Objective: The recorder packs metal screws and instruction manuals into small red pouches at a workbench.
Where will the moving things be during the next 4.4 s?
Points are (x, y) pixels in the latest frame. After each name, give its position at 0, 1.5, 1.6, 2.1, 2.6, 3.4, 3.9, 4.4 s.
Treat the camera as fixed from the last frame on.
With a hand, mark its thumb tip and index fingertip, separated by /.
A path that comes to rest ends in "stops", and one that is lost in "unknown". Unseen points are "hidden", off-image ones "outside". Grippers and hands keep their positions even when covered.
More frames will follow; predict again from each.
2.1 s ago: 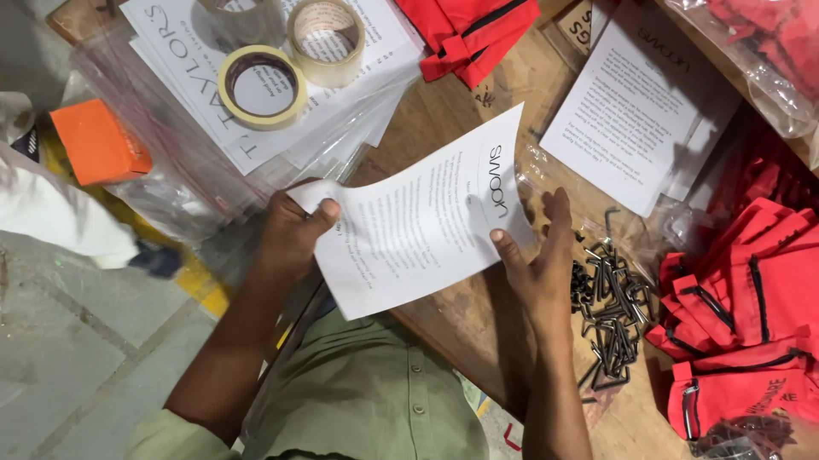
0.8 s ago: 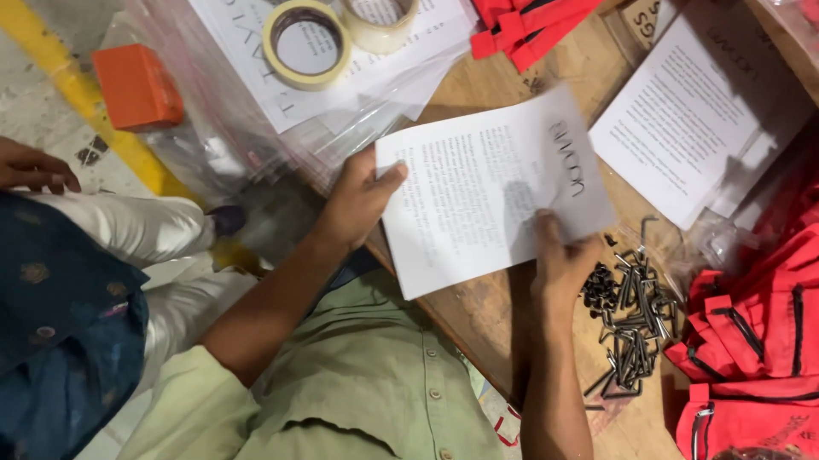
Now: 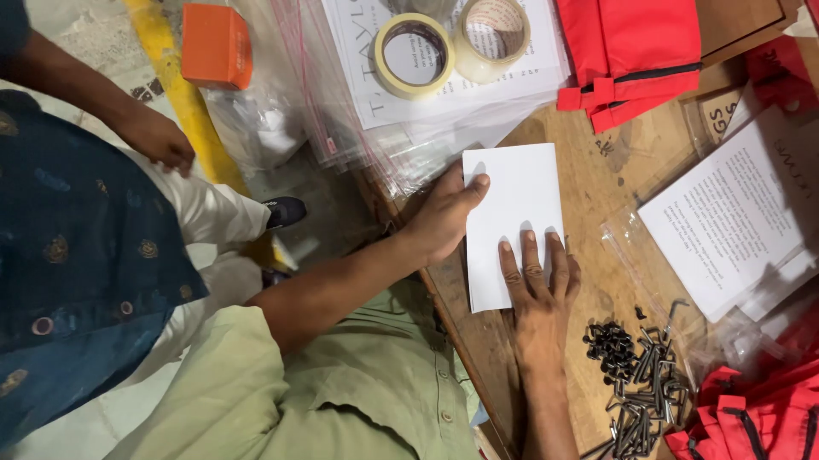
white printed instruction sheet: (514, 224) (483, 250) (482, 250) (481, 254) (493, 226) (497, 225) (518, 245) (566, 195)
left hand: (484, 175)/(499, 162) (480, 191)/(485, 166) (477, 192)/(478, 162) (475, 192)/(469, 148) (476, 169)/(462, 128) (476, 170)/(463, 122) (509, 181)/(507, 132) (502, 286)/(517, 259)
right hand: (501, 285)/(505, 244) (497, 225)/(538, 185) (499, 226)/(540, 187) (503, 274)/(531, 246) (539, 235)/(569, 196) (534, 289)/(542, 263) (561, 281)/(591, 239) (587, 245)/(603, 227)

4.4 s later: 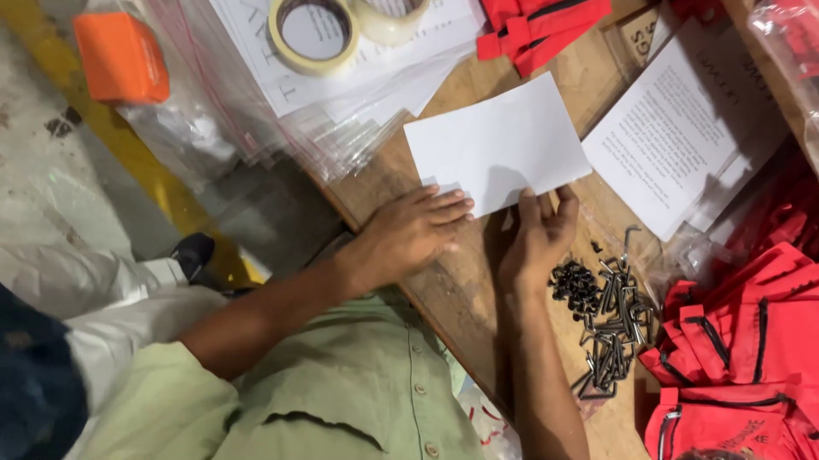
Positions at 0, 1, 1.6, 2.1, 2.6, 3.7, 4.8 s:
white printed instruction sheet: (499, 144) (459, 166) (460, 165) (464, 162) (454, 163) (456, 169) (486, 193)
left hand: (455, 250)/(466, 220) (439, 241)/(432, 228) (442, 241)/(445, 222) (466, 234)/(450, 219) (449, 232)/(492, 210) (450, 187)/(450, 111) (470, 158)/(459, 159)
right hand: (528, 192)/(541, 170) (473, 224)/(460, 196) (469, 229)/(459, 195) (508, 215)/(540, 179) (496, 224)/(502, 207) (490, 229)/(503, 187) (764, 331)/outside

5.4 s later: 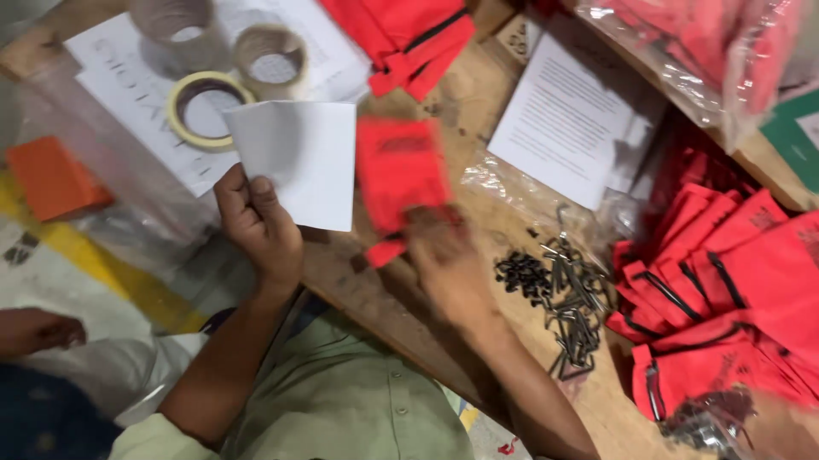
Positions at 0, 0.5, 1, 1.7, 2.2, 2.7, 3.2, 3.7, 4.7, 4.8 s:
white printed instruction sheet: (299, 164) (461, 255) (436, 273) (457, 258) (467, 260) (447, 260) (455, 267) (460, 263) (438, 262) (438, 261)
red HARDWARE zip pouch: (404, 181) (371, 184) (378, 192) (384, 187) (384, 214) (366, 202) (400, 216) (405, 220) stops
left hand: (260, 180)/(258, 172) (408, 236)/(405, 195) (395, 247)/(392, 244) (401, 249)/(416, 231) (421, 268)/(425, 251) (418, 236)/(419, 228) (438, 261)/(441, 247) (454, 270)/(463, 257) (423, 260)/(427, 244) (424, 261)/(427, 247)
right hand: (416, 249)/(415, 221) (481, 263)/(527, 217) (459, 288)/(450, 268) (481, 269)/(478, 250) (485, 271)/(487, 251) (472, 273)/(496, 246) (474, 267)/(496, 246) (458, 269)/(453, 263) (561, 229)/(562, 231) (563, 227)/(567, 231)

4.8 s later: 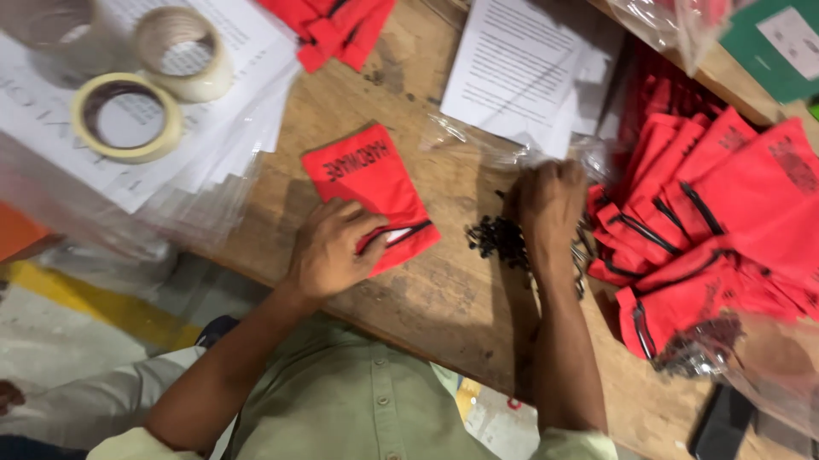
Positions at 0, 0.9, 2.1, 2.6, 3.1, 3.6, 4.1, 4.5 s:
red HARDWARE zip pouch: (371, 195) (382, 191) (339, 186) stops
handful of small black screws: hidden hidden hidden (416, 219) (417, 223) (419, 229) (417, 231) (420, 236)
left hand: (384, 237)/(384, 221) (393, 227)/(394, 211) (410, 199)/(425, 179) (383, 176)/(438, 184) (381, 177)/(437, 186) (386, 182)/(445, 196) stops
right hand: (534, 173)/(540, 177) (414, 239)/(414, 220) (523, 193)/(523, 178) (489, 213)/(491, 182) (476, 243)/(478, 235) (484, 247)/(486, 233) (493, 257)/(499, 246) (464, 239)/(465, 230)

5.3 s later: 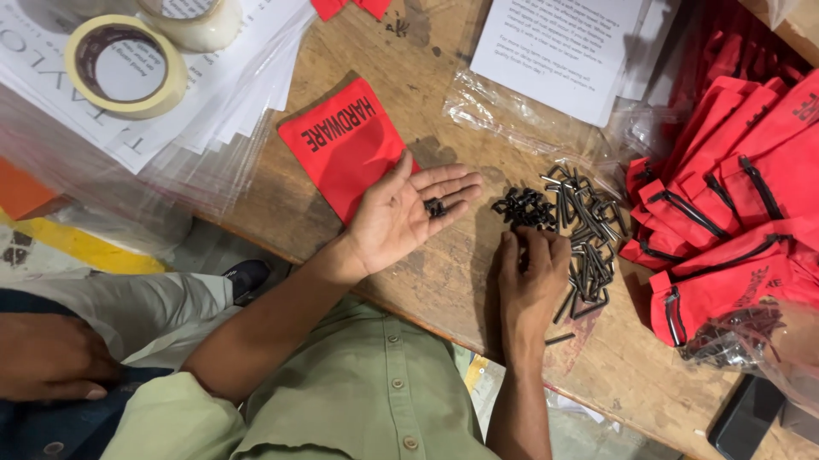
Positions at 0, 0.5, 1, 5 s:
handful of small black screws: (434, 207) (438, 210) (436, 213) (476, 145)
left hand: (402, 149)/(466, 168) (404, 152)/(467, 173) (402, 153)/(465, 173) (471, 136)/(502, 113)
right hand: (509, 239)/(519, 230) (507, 246)/(505, 237) (529, 268)/(532, 257) unknown

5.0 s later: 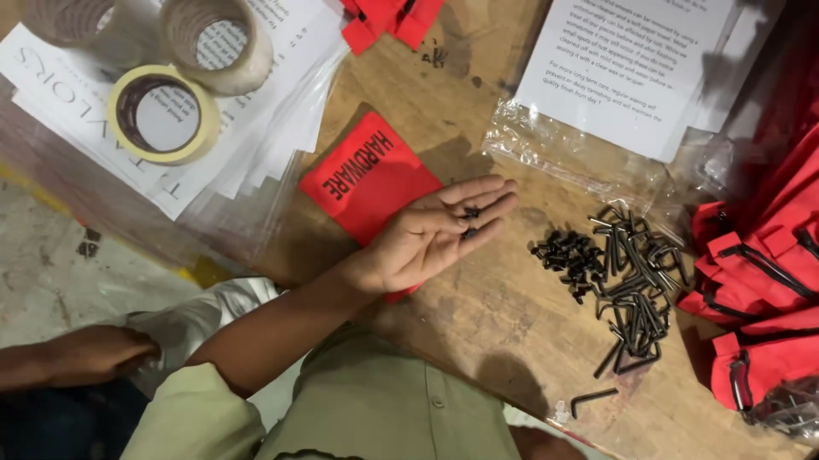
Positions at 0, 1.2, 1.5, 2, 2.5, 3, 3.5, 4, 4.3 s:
handful of small black screws: (470, 221) (461, 235) (465, 234) (457, 235) (453, 238) stops
left hand: (462, 216)/(502, 180) (435, 187)/(495, 190) (441, 188)/(499, 190) (434, 189)/(491, 191) (420, 188)/(484, 189) stops

